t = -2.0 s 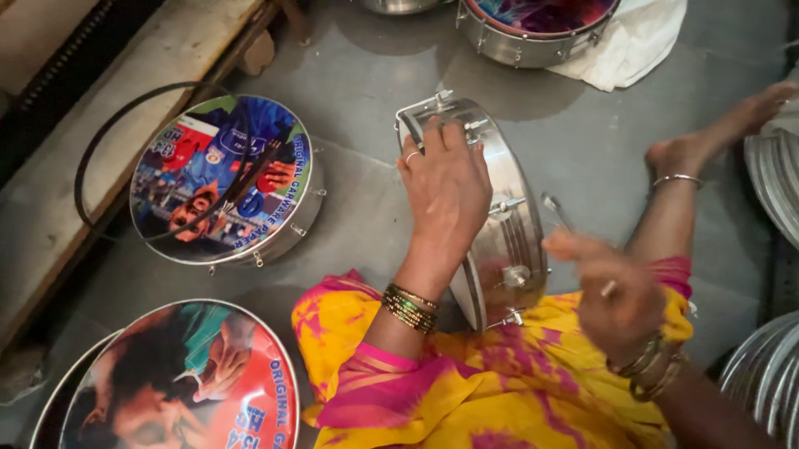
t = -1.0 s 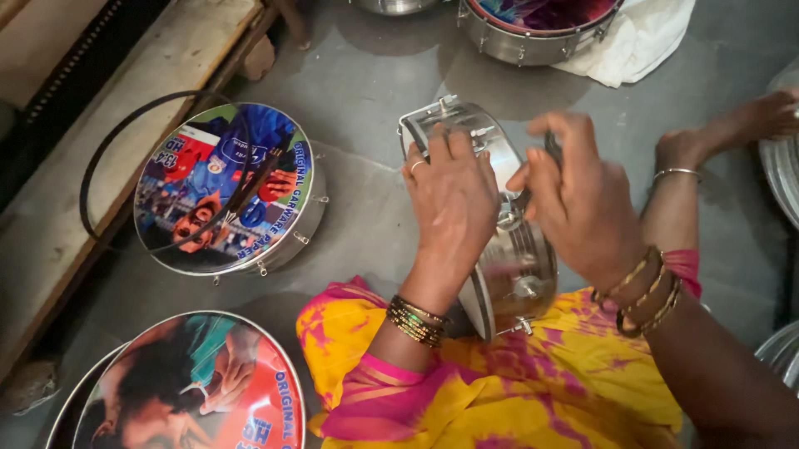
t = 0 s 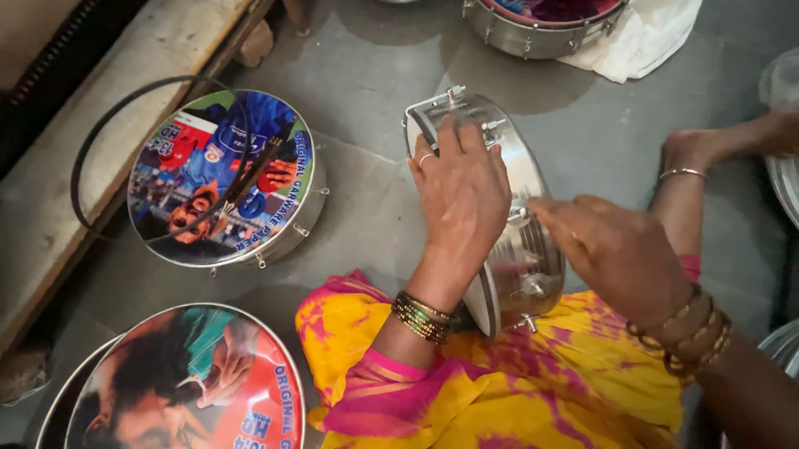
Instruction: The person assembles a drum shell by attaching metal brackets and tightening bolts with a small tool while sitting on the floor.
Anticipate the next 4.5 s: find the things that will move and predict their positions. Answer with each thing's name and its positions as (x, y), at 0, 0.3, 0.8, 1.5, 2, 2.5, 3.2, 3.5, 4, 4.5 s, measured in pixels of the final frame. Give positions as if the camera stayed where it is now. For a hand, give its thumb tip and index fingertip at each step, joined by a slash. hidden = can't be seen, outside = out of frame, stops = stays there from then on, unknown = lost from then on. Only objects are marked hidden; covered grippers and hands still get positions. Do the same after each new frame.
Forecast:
steel drum shell: (502, 218) (502, 216) (506, 219) (513, 218) (524, 217) (514, 219) (510, 222) (508, 220) (511, 220) (502, 221)
small metal wrench: hidden hidden hidden hidden hidden (575, 217) (566, 212) (576, 219) (598, 222) (626, 225)
metal hook bolt: (517, 215) (517, 215) (517, 215) (517, 215) (533, 213) (513, 214) (507, 217) (511, 215) (524, 211) (560, 212)
left hand: (497, 153)/(470, 125) (498, 150)/(466, 119) (496, 150)/(470, 120) (502, 150)/(477, 116) (494, 161)/(475, 126) (474, 228)/(473, 210) (475, 240)/(467, 214) (469, 235)/(466, 219) (499, 240)/(479, 206) (492, 245)/(497, 226)
right hand: (552, 230)/(533, 204) (567, 224)/(554, 174) (561, 238)/(550, 176) (565, 285)/(548, 229) (564, 212)/(562, 187) (552, 223)/(552, 201) (550, 219)/(545, 199) (550, 223)/(551, 197) (560, 211)/(550, 200) (595, 216)/(597, 203)

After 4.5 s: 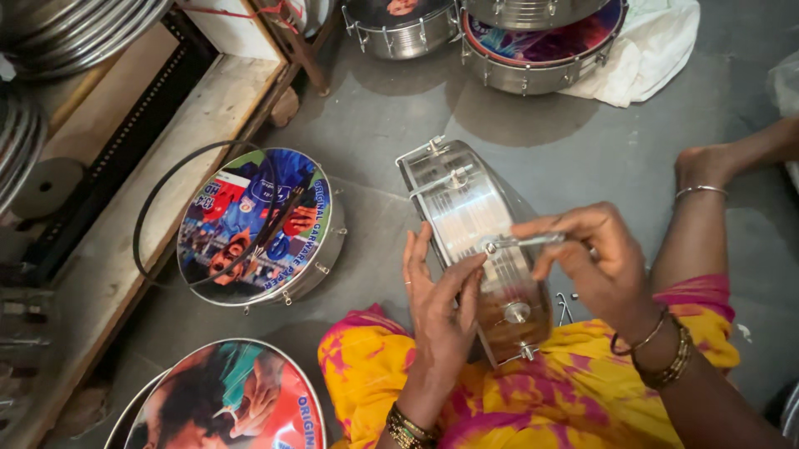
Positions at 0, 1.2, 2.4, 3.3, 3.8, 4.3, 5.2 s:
steel drum shell: (482, 252) (478, 257) (484, 287) (498, 291) (502, 292) (500, 294) (517, 297)
small metal wrench: (589, 249) (606, 283) (510, 220) (513, 250) (539, 252) (548, 263) (555, 260)
metal hook bolt: (524, 242) (575, 298) stops
metal hook bolt: (442, 182) (442, 182) (446, 259) (465, 272) (471, 272) (474, 267) (489, 281)
left hand: (476, 275)/(477, 257) (440, 202)/(432, 180) (478, 250)/(465, 236) (489, 264)/(477, 252) (492, 263)/(459, 230) (486, 260)/(471, 239) (502, 267)/(467, 232)
right hand: (561, 243)/(561, 231) (593, 216)/(582, 216) (516, 177)/(519, 171) (517, 265)/(513, 246) (527, 259)/(531, 240) (533, 264)/(532, 233) (558, 297)/(547, 255)

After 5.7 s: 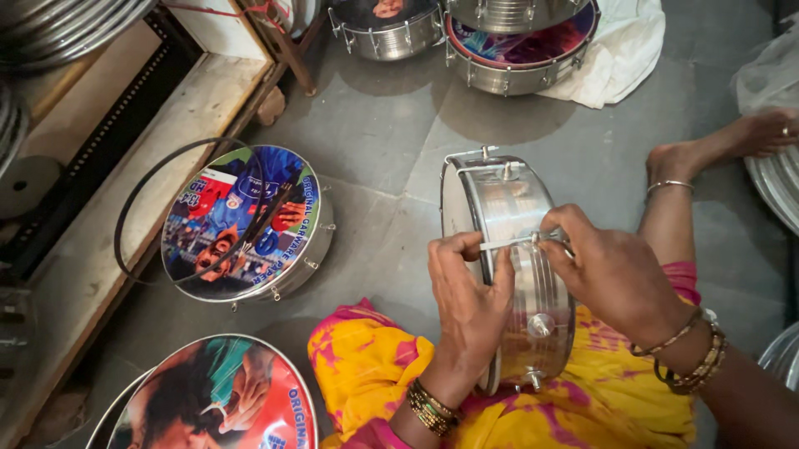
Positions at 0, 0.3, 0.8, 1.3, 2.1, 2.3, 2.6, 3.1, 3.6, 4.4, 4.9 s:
steel drum shell: (514, 268) (519, 268) (525, 266) (521, 267) (518, 269) (518, 269) (515, 270) (507, 269) (526, 272) (494, 268) (493, 267)
small metal wrench: (557, 239) (559, 240) (563, 243) (567, 246) (572, 252) (566, 243) (570, 240) (602, 233) (598, 256) (587, 231) (540, 190)
metal hook bolt: (509, 242) (510, 238) (517, 243) (511, 239) (511, 241) (511, 239) (515, 235) (547, 226) (554, 206) hidden hidden
left hand: (506, 253)/(474, 234) (507, 251)/(462, 220) (513, 252)/(482, 229) (505, 249)/(474, 225) (511, 251)/(472, 234) (512, 248)/(472, 238) (499, 249)/(470, 238) (471, 241)/(455, 216) (503, 254)/(500, 237) (461, 199)/(430, 164) (461, 187)/(453, 180)
right hand: (542, 248)/(554, 224) (546, 247)/(551, 228) (566, 284)/(552, 235) (555, 255)/(557, 228) (546, 250)/(546, 222) (549, 251)/(555, 227) (548, 246)/(550, 222) (574, 236)/(578, 215) (560, 187)/(542, 177) (567, 229)/(557, 221) (515, 195)/(513, 172)

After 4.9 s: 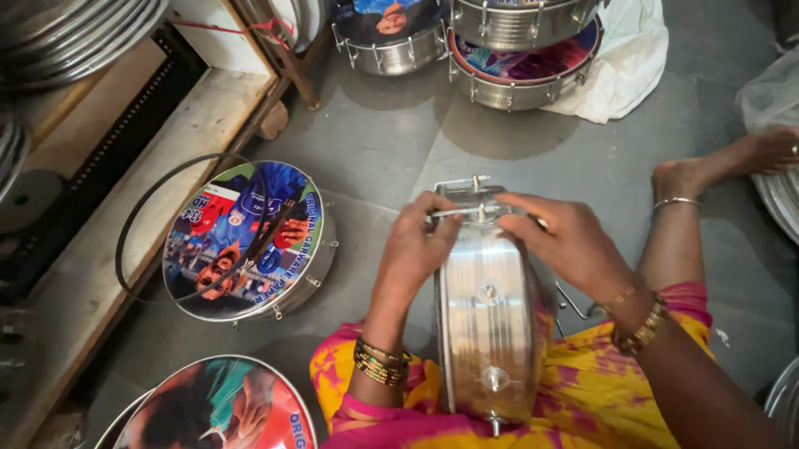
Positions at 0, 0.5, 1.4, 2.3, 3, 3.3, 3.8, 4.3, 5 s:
steel drum shell: (489, 299) (480, 287) (464, 243) (464, 247) (455, 247) stops
small metal wrench: (537, 221) (521, 216) hidden hidden (557, 233) (542, 233) (518, 232) (510, 228) hidden
metal hook bolt: (464, 211) (456, 229) (441, 234) (441, 242) (484, 227) (485, 227) (469, 232) (462, 237) (531, 308)
left hand: (456, 216)/(449, 209) (454, 224)/(447, 217) (449, 241)/(413, 208) (452, 239)/(426, 226) (435, 243)/(412, 219) (440, 246)/(422, 217) (426, 261)/(427, 223) (434, 268)/(449, 227) (429, 212)/(412, 188)
right hand: (512, 226)/(509, 201) (497, 225)/(490, 206) (507, 267)/(503, 241) (513, 256)/(511, 218) (526, 227)/(524, 210) (531, 214)/(522, 208) (494, 233)/(492, 219) (479, 226)/(477, 211) (535, 271)/(535, 256)

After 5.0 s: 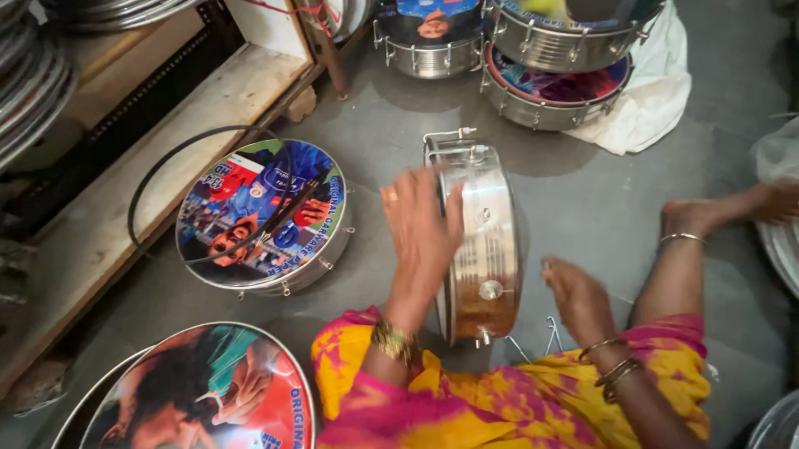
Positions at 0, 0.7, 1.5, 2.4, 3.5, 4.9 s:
steel drum shell: (477, 239) (488, 270) (487, 284) (500, 287) (494, 287) (492, 284)
metal hook bolt: (540, 297) (560, 346) stops
metal hook bolt: (457, 151) (457, 151) (476, 258) (504, 260) (487, 256) (484, 250)
left hand: (455, 196)/(443, 171) (459, 233)/(459, 216) (470, 258)/(465, 235) (478, 258)/(467, 226) (477, 254)/(460, 221) (471, 247)/(452, 216)
right hand: (544, 272)/(546, 258) (549, 242)/(540, 224) (506, 255)/(509, 240) (528, 268)/(520, 240) (526, 256)/(532, 231) (532, 299)/(520, 256)

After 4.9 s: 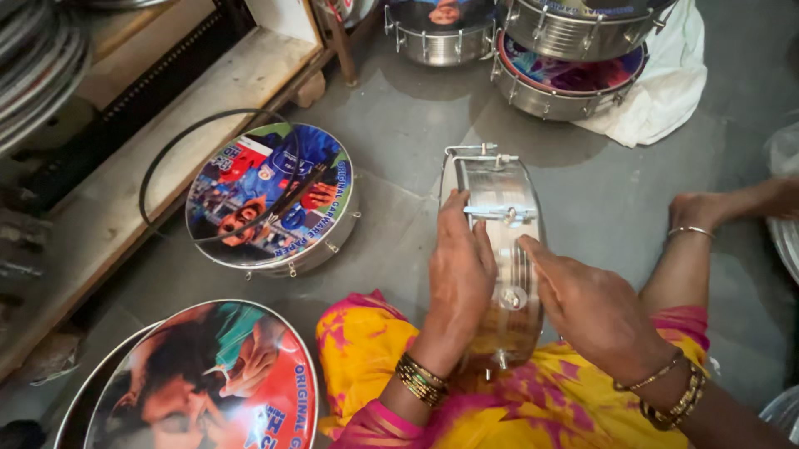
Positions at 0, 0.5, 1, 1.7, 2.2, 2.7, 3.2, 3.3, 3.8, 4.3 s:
steel drum shell: (499, 259) (496, 263) (501, 260) (496, 261) (484, 261) (480, 260) (482, 261) (482, 260) (476, 266) (480, 258)
small metal wrench: hidden (543, 223) (545, 217) (545, 216) (562, 212) (569, 229) (550, 276) (538, 279) hidden hidden
metal hook bolt: (497, 213) (491, 216) (492, 214) (498, 214) (511, 204) (512, 213) (499, 232) (496, 232) (459, 233) hidden
left hand: (480, 224)/(462, 193) (475, 228)/(448, 218) (482, 229)/(454, 215) (473, 220)/(454, 208) (450, 233)/(464, 197) (452, 233)/(468, 204) (454, 229)/(468, 207) (456, 228)/(469, 206) (454, 246)/(459, 206) (454, 230)/(455, 202)
right hand: (539, 273)/(528, 231) (522, 230)/(522, 213) (525, 222)/(529, 210) (531, 223)/(540, 211) (534, 211)/(533, 194) (541, 225)/(537, 209) (516, 274)/(521, 251) (504, 281)/(509, 255) (456, 245)/(459, 224) (549, 234)/(562, 227)

